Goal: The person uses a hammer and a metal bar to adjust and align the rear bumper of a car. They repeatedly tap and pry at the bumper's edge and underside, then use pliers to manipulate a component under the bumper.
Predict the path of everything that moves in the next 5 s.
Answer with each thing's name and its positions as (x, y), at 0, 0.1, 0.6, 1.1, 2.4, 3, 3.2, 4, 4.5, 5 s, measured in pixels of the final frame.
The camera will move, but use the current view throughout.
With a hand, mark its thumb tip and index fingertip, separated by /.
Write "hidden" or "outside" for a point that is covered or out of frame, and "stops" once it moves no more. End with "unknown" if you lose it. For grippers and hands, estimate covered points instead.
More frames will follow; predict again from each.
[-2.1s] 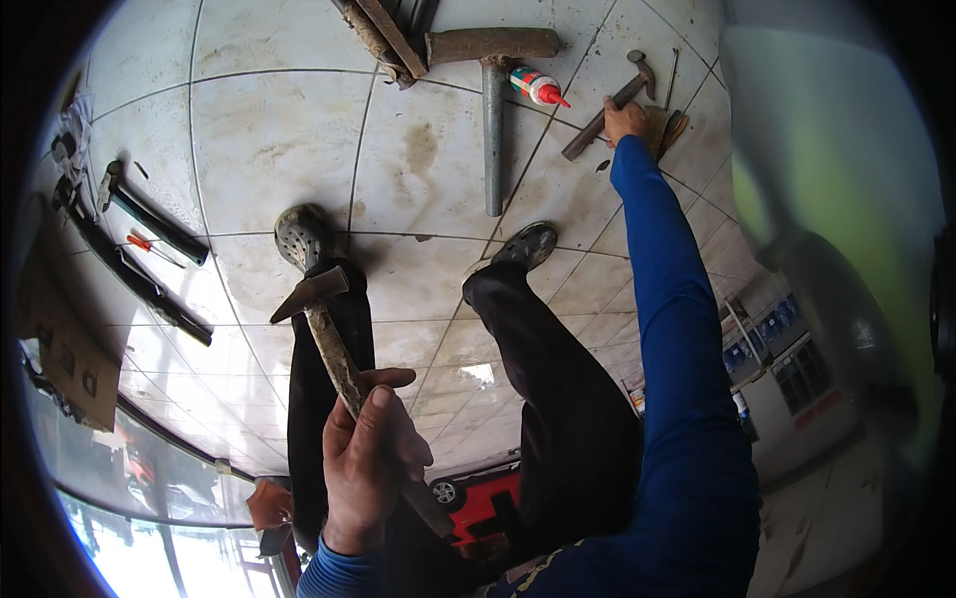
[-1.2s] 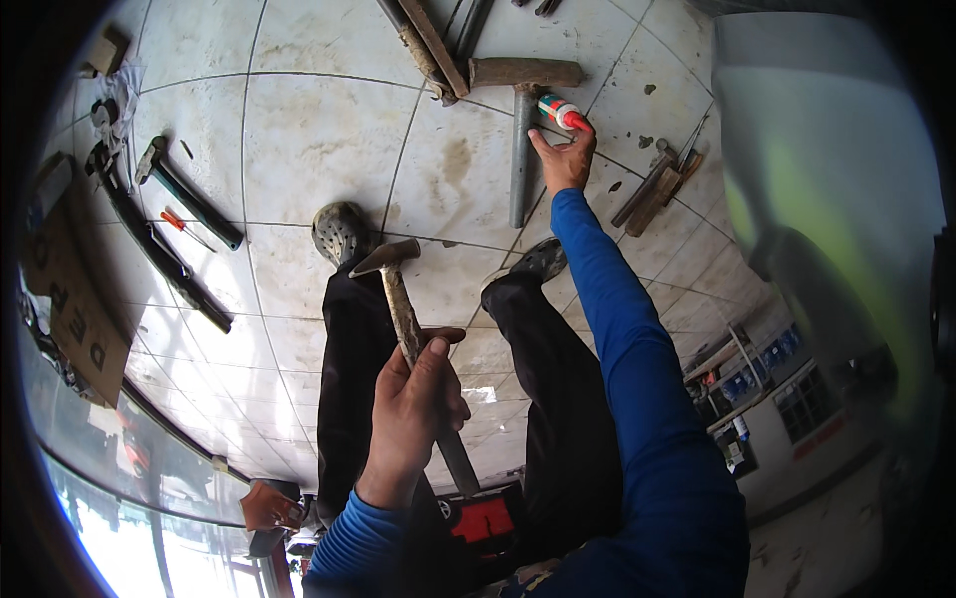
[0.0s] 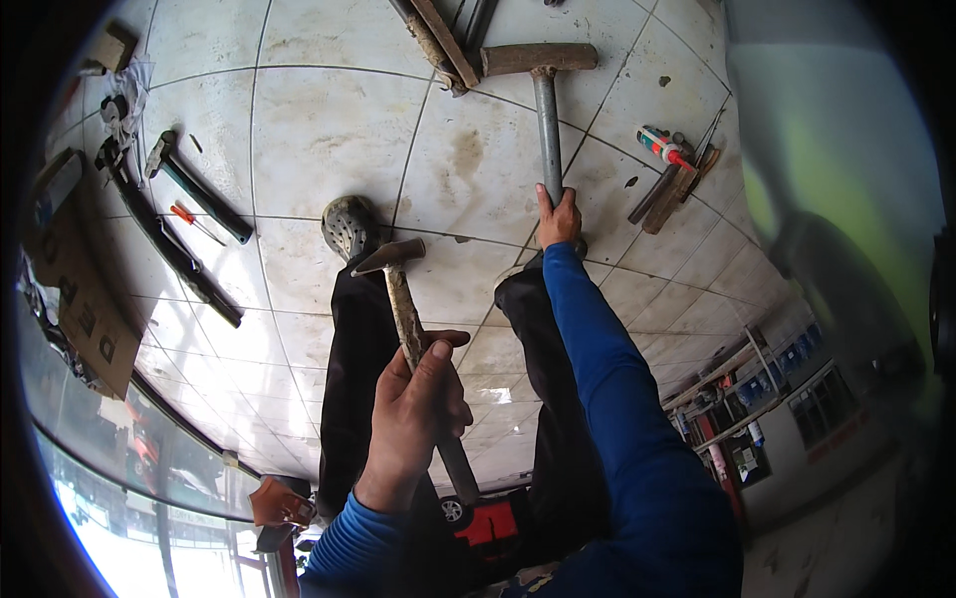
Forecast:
cross-peen hammer with worn wooden handle: (418, 362) (415, 363) (412, 361) (394, 361) (379, 314) (311, 478) (285, 558) outside (844, 447) (768, 448)
large T-shaped hammer with steel pipe handle: (547, 114) (555, 113) (644, 138) (635, 161) stops
metal pry tool with wrapped grip: (429, 43) (429, 43) (429, 43) (402, 11) outside stops
brown wooden stick: (448, 40) (448, 40) (448, 40) (420, 5) outside stops
long dark metal bar: (480, 22) (480, 22) (480, 22) outside outside stops
left hand: (440, 341)/(463, 342) (438, 341)/(461, 341) (433, 344)/(458, 344) (416, 340)/(443, 340) (397, 280)/(418, 279) (342, 516)/(321, 484) (314, 580)/(281, 551) outside (741, 551)/(768, 521) (721, 507)/(725, 490)
right hand: (537, 186)/(557, 197) (555, 186)/(572, 200) (609, 180)/(606, 198) (417, 82)/(464, 48) (497, 134)/(534, 111) (544, 547)/(556, 508) (549, 545)/(555, 509) (704, 593)/(705, 571) (814, 474)/(814, 461) (764, 468)/(762, 444)

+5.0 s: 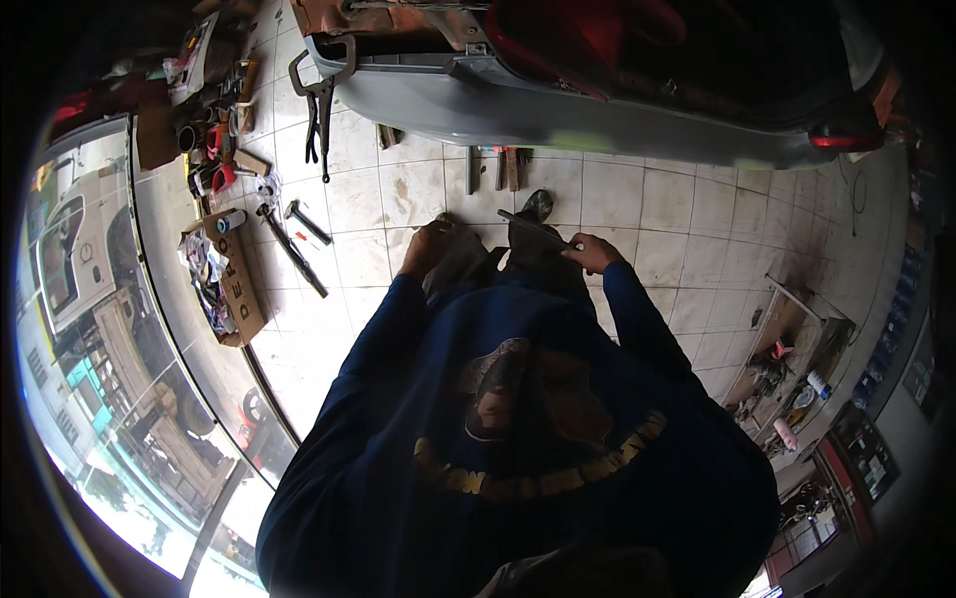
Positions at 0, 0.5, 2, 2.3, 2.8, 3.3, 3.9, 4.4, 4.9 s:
cross-peen hammer with worn wooden handle: (541, 230) (554, 224) (318, 200) (296, 195) (295, 194) (316, 250) (459, 245) (560, 276) (619, 339)
slim hammer with orange handle: (367, 81) (367, 81) (367, 81) (369, 79) (316, 117) (273, 241) (346, 316) (478, 226) (621, 177)
left hand: (449, 236)/(449, 227) (442, 301)/(444, 299) (336, 134)/(335, 134) (365, 95)/(364, 95) (323, 123)/(321, 124) (295, 242)/(299, 237) (362, 331)/(383, 286) (445, 232)/(462, 216) (588, 191)/(603, 181)
right hand: (561, 254)/(572, 249) (570, 241)/(582, 245) (307, 209)/(327, 206) (290, 199)/(303, 191) (295, 204)/(306, 208) (312, 271)/(312, 241) (416, 251)/(407, 255) (532, 285)/(527, 293) (609, 339)/(606, 340)

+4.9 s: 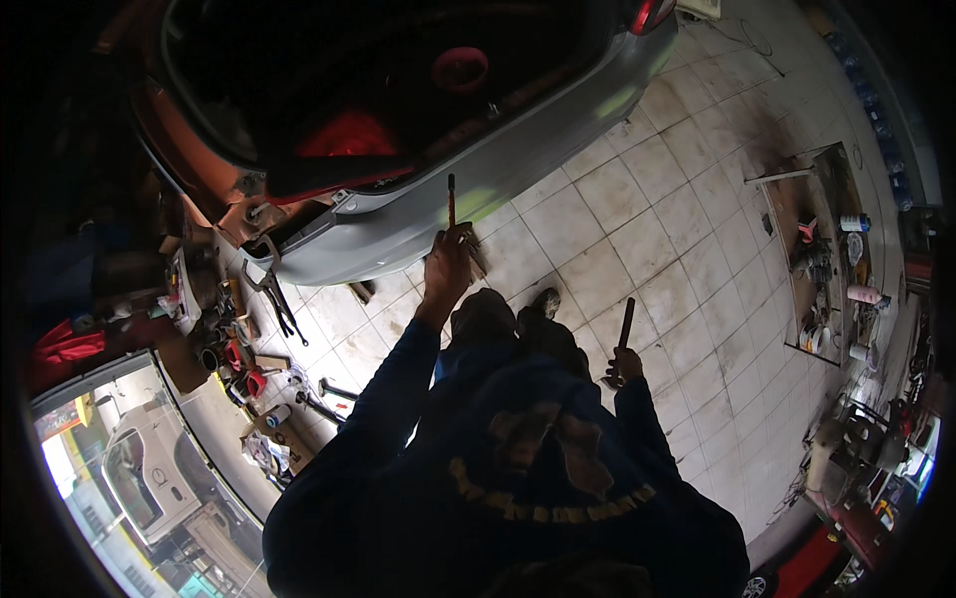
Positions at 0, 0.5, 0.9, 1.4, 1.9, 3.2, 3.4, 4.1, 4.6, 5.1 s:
cross-peen hammer with worn wooden handle: (624, 338) (621, 243) (601, 189) (559, 95) (476, 64) hidden hidden hidden hidden hidden
slim hammer with orange handle: (451, 214) (436, 107) (435, 127) (479, 53) hidden hidden hidden hidden hidden hidden
left hand: (459, 242)/(464, 226) (450, 110)/(431, 113) (440, 126)/(424, 122) (561, 103)/(560, 96) (504, 71)/(497, 66) (651, 13)/(625, 6) outside outside outside outside
right hand: (614, 345)/(615, 347) (621, 267)/(621, 266) (611, 213)/(615, 211) (568, 106)/(567, 97) (661, 208)/(662, 210) (676, 1)/(673, 4) (673, 6)/(670, 13) outside/(670, 4) outside outside

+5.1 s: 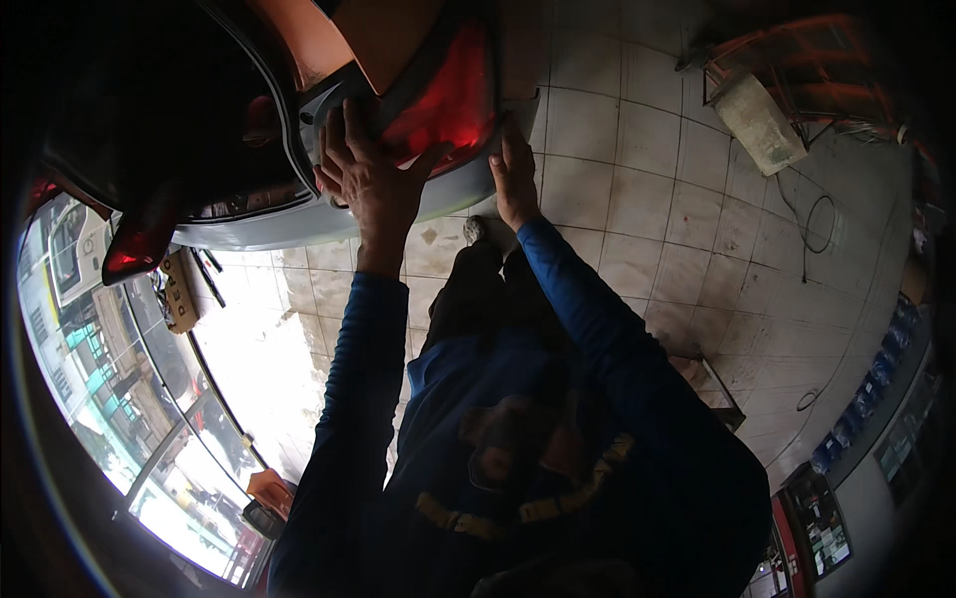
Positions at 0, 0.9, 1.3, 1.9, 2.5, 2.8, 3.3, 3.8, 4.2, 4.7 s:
left hand: (447, 148)/(350, 99) (434, 154)/(342, 125) (529, 139)/(526, 148) (512, 126)/(511, 120) (516, 115)/(510, 119) (517, 120)/(513, 123) (631, 265)/(626, 273) (631, 272)/(627, 281) (632, 274)/(629, 282) (642, 269)/(639, 277)
right hand: (494, 155)/(507, 116) (628, 255)/(627, 252) (597, 156)/(595, 158) (532, 103)/(522, 101) (532, 104)/(519, 94) (534, 106)/(518, 92) (536, 102)/(525, 93) (538, 109)/(521, 91) (533, 107)/(517, 92) (545, 121)/(526, 104)

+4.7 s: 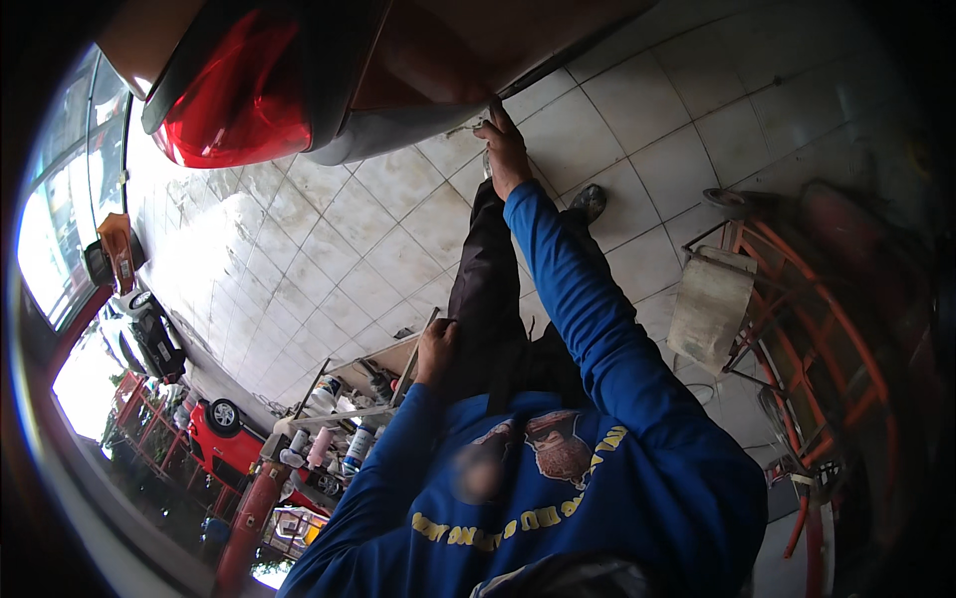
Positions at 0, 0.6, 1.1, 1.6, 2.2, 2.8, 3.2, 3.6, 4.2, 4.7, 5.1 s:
left hand: (454, 323)/(451, 323) (463, 348)/(465, 344) (446, 371)/(449, 368) (429, 350)/(434, 346) (444, 359)/(449, 355) (385, 330)/(395, 327) (273, 271)/(284, 266) (276, 312)/(286, 312) (145, 208)/(152, 205) (151, 193)/(158, 195) (125, 129)/(131, 129)
right hand: (478, 128)/(490, 91) (490, 133)/(501, 91) (482, 135)/(502, 96) (577, 292)/(588, 286) (575, 262)/(581, 260) (507, 231)/(542, 240) (301, 193)/(335, 170) (201, 151)/(225, 136) (194, 115)/(221, 115) (150, 69)/(170, 65) (163, 59)/(174, 57)

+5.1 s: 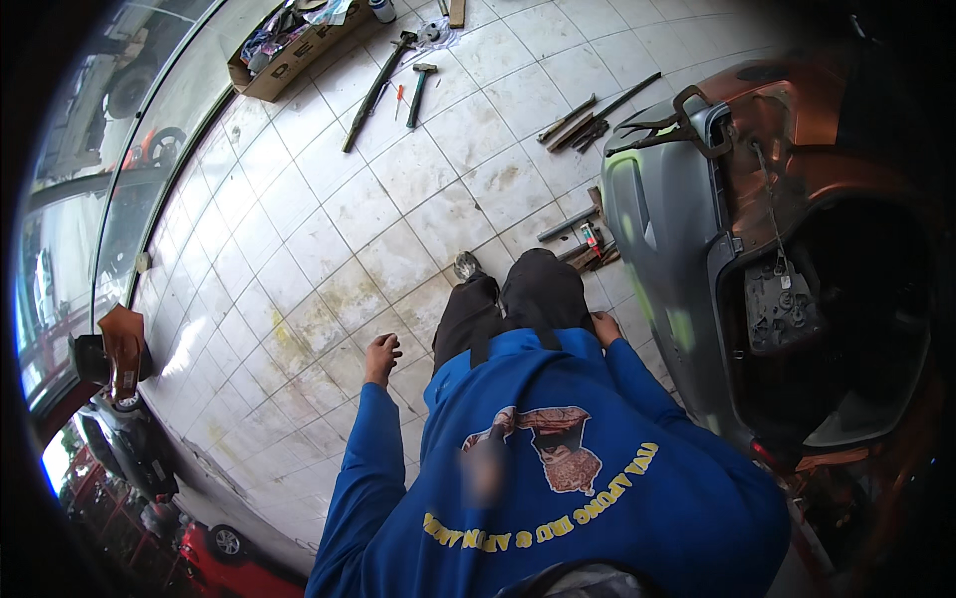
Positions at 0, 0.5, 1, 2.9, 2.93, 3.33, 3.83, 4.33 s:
dark locking pliers: (592, 135) (592, 135) (589, 135) (646, 381) (652, 386) (670, 460) (707, 469) (733, 479)
left hand: (394, 336)/(395, 335) (422, 213)/(407, 214) (437, 137)/(420, 118) (642, 383)/(635, 373) (648, 391)/(641, 379) (669, 470)/(663, 448) (704, 475)/(702, 470) (730, 486)/(727, 474)
right hand: (582, 309)/(586, 311) (512, 162)/(519, 168) (580, 147)/(585, 155) (575, 438)/(556, 429) (561, 449)/(541, 437) (507, 450)/(487, 436) (638, 522)/(626, 518) (684, 512)/(679, 509)

